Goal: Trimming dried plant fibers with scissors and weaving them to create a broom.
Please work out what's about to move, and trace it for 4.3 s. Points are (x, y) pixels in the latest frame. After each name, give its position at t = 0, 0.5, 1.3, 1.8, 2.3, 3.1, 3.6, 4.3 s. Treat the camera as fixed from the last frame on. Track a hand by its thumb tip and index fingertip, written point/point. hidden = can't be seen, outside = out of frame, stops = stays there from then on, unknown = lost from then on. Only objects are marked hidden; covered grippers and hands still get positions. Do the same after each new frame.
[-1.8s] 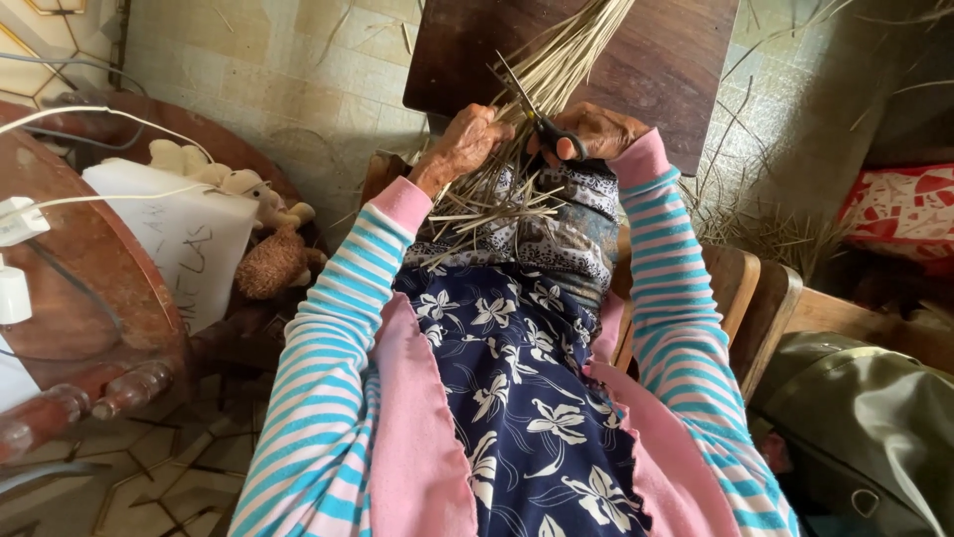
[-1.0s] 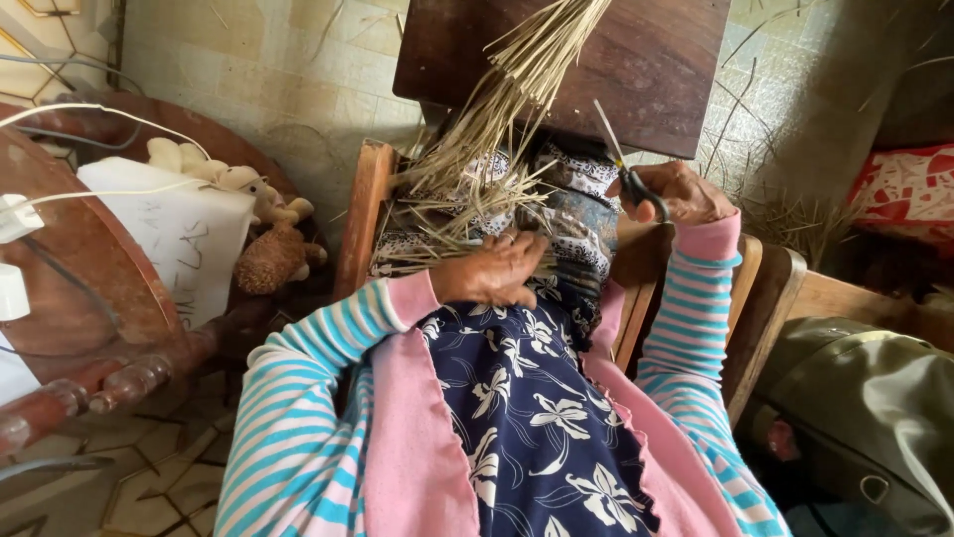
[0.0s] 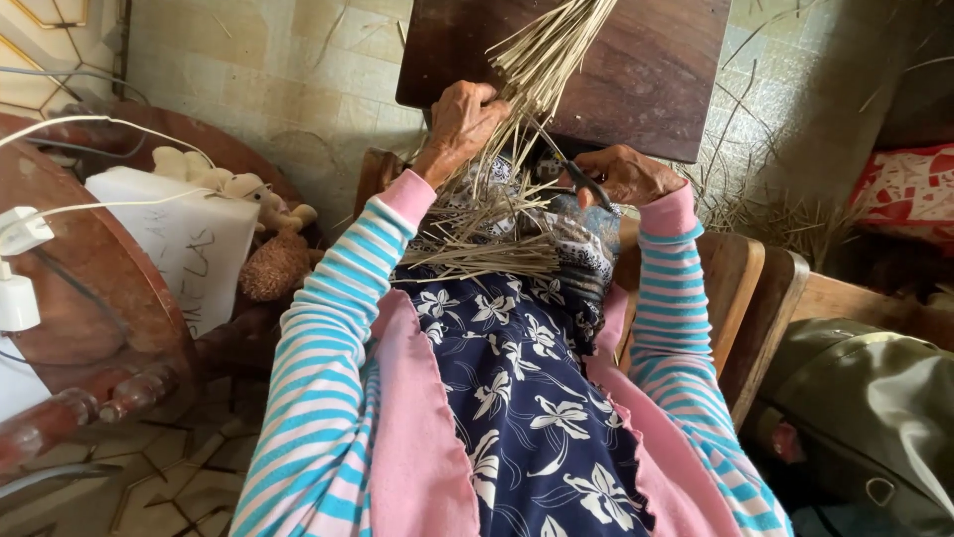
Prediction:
black and yellow scissors: (568, 166) (564, 157) (571, 156) (563, 158) (558, 150) (532, 124) stops
left hand: (502, 106)/(489, 119) (500, 103)/(478, 112) (492, 106)/(469, 112) (491, 112)/(472, 111) (501, 113)/(486, 118) (503, 119)/(499, 117) (509, 121)/(499, 98) (510, 120)/(499, 97)
right hand: (609, 177)/(561, 182) (567, 185)/(558, 177) (595, 182)/(566, 180) (572, 186)/(555, 179) (561, 174)/(551, 174) (548, 149)/(533, 148) (541, 142)/(528, 151) (539, 151)/(524, 148)

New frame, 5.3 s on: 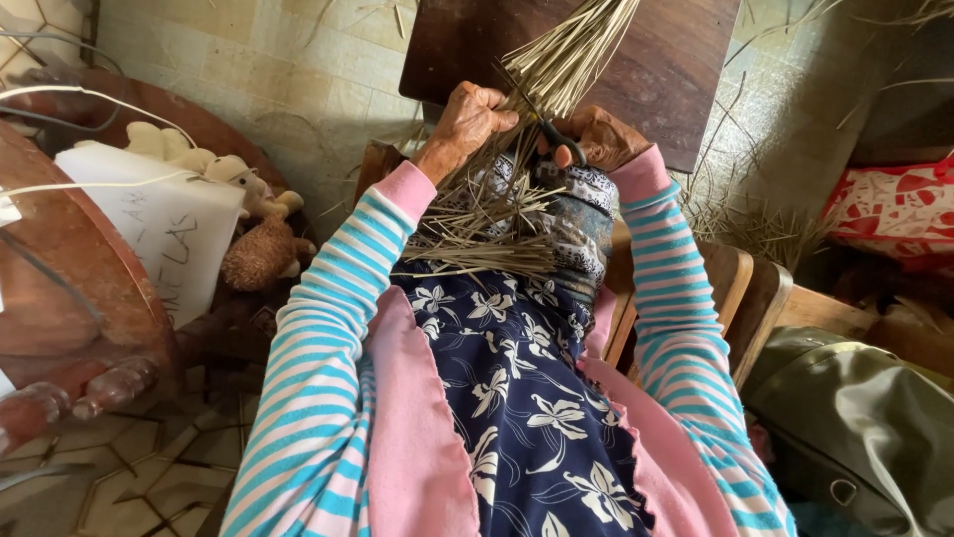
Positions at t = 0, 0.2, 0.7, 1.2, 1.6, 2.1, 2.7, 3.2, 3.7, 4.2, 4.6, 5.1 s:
black and yellow scissors: (544, 125) (546, 127) (549, 129) (543, 127) (542, 128) (542, 126) (558, 148) (633, 201) (605, 190) (585, 175) (574, 166) (570, 160)
left hand: (519, 118)/(507, 95) (522, 123)/(507, 95) (511, 120)/(483, 116) (519, 103)/(503, 115) (521, 106)/(508, 123) (521, 106)/(508, 123) (495, 74)/(498, 92) (589, 303)/(571, 247) (537, 113)/(512, 101) (517, 110)/(500, 116) (507, 104)/(491, 115) (494, 105)/(492, 114)
right hand: (562, 157)/(541, 152) (563, 162)/(540, 152) (565, 159)/(538, 159) (556, 157)/(533, 159) (554, 160)/(539, 155) (549, 154)/(542, 152) (563, 182)/(552, 177) (632, 253)/(632, 238) (615, 216)/(594, 210) (584, 202)/(575, 196) (575, 197)/(565, 181) (568, 186)/(563, 180)

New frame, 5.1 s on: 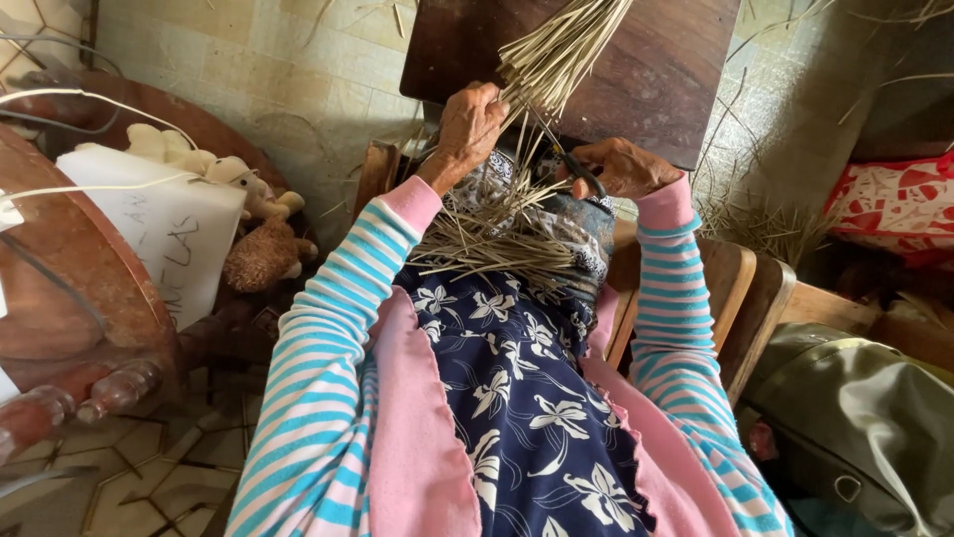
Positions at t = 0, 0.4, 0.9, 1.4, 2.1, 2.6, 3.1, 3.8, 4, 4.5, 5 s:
black and yellow scissors: (568, 160) (564, 153) (560, 151) (547, 127) (544, 126) (545, 127) (555, 135) (617, 170) (606, 170) (606, 183) (578, 164)
left hand: (492, 105)/(490, 114) (492, 96)/(487, 109) (484, 101)/(485, 115) (510, 106)/(491, 90) (514, 112)/(498, 95) (515, 118)/(516, 102) (508, 114)/(506, 127) (545, 136)/(502, 99) (564, 146)/(512, 94) (505, 125)/(512, 116) (516, 114)/(501, 133)
right hand: (566, 185)/(561, 179) (561, 179)/(556, 173) (564, 167)/(551, 170) (552, 159)/(544, 152) (552, 153)/(540, 148) (557, 160)/(541, 153) (561, 162)/(552, 161) (617, 202)/(604, 189) (606, 212)/(591, 191) (636, 209)/(594, 206) (593, 176)/(569, 181)

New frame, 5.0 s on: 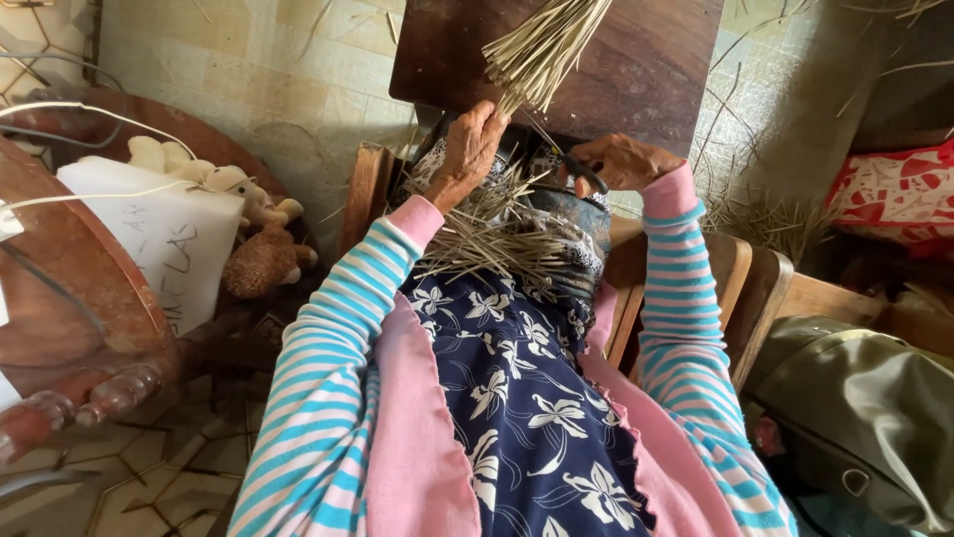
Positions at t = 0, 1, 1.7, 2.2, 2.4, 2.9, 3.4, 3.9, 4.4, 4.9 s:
black and yellow scissors: (566, 160) (546, 140) (545, 142) (614, 209) (583, 224) (546, 273) (517, 287) (528, 292) (560, 209) (632, 141)
tied dried-fiber broom bundle: (549, 45) (550, 49) (549, 50) (557, 69) stops
left hand: (504, 113)/(489, 132) (506, 125)/(500, 141) (503, 132)/(505, 140) (553, 171)/(564, 144) (568, 180)/(609, 172) (532, 246)/(523, 246) (513, 280)/(494, 271) (509, 280)/(492, 268) (552, 226)/(540, 222) (622, 156)/(609, 168)
right hand: (582, 171)/(558, 177) (546, 175)/(558, 170) (542, 186)/(556, 180) (612, 230)/(606, 216) (565, 228)/(584, 221) (537, 302)/(539, 294) (510, 312)/(500, 282) (526, 305)/(513, 314) (572, 234)/(565, 214) (666, 179)/(659, 146)

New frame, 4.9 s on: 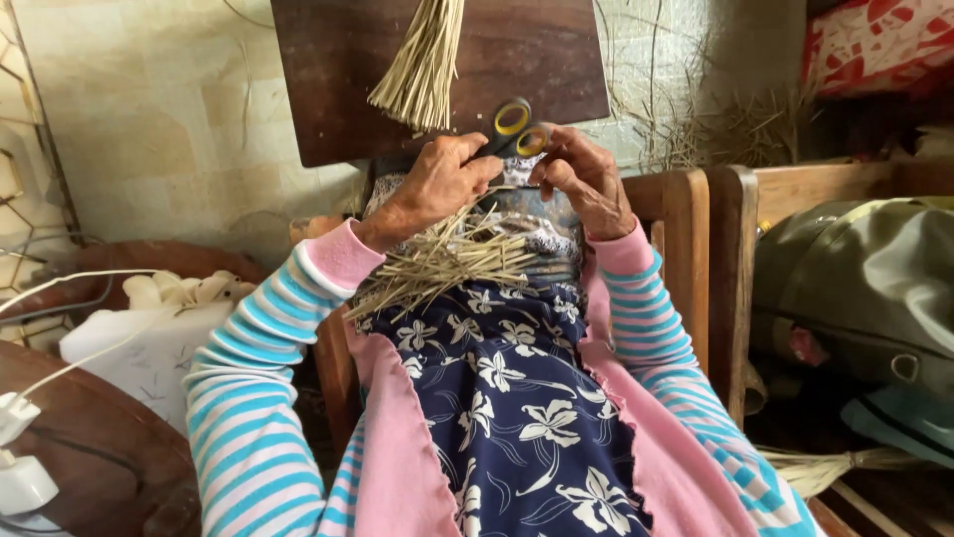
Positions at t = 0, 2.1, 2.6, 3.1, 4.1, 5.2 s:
bunch of cut fiber trimmings: (447, 257) (447, 257) (447, 257) (447, 257) (420, 257) hidden
left hand: (500, 157)/(495, 171) (466, 172)/(436, 154) (467, 164)/(446, 134) (476, 190)/(448, 155) (434, 246)/(430, 229) (663, 76)/(641, 10)
right hand: (543, 166)/(529, 134) outside unknown

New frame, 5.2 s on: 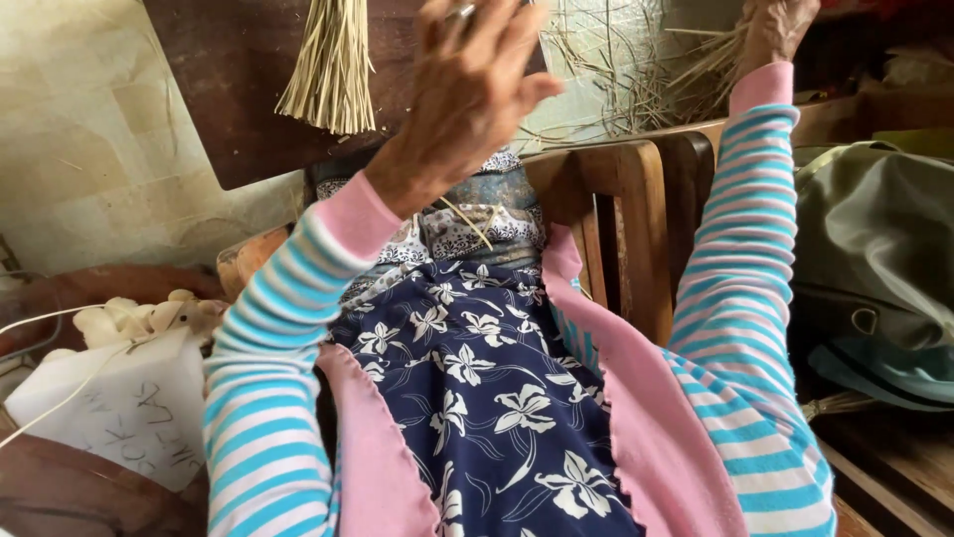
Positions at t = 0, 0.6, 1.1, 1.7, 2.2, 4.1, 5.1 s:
single dried fiber strand: (468, 222) (468, 222) (468, 222) (362, 170) (381, 174) hidden hidden
left hand: (570, 86)/(540, 2) (333, 220)/(320, 200) (303, 218)/(299, 209) (287, 215)/(282, 206) (286, 216)/(282, 210) (308, 207)/(298, 212) (302, 181)/(311, 191)

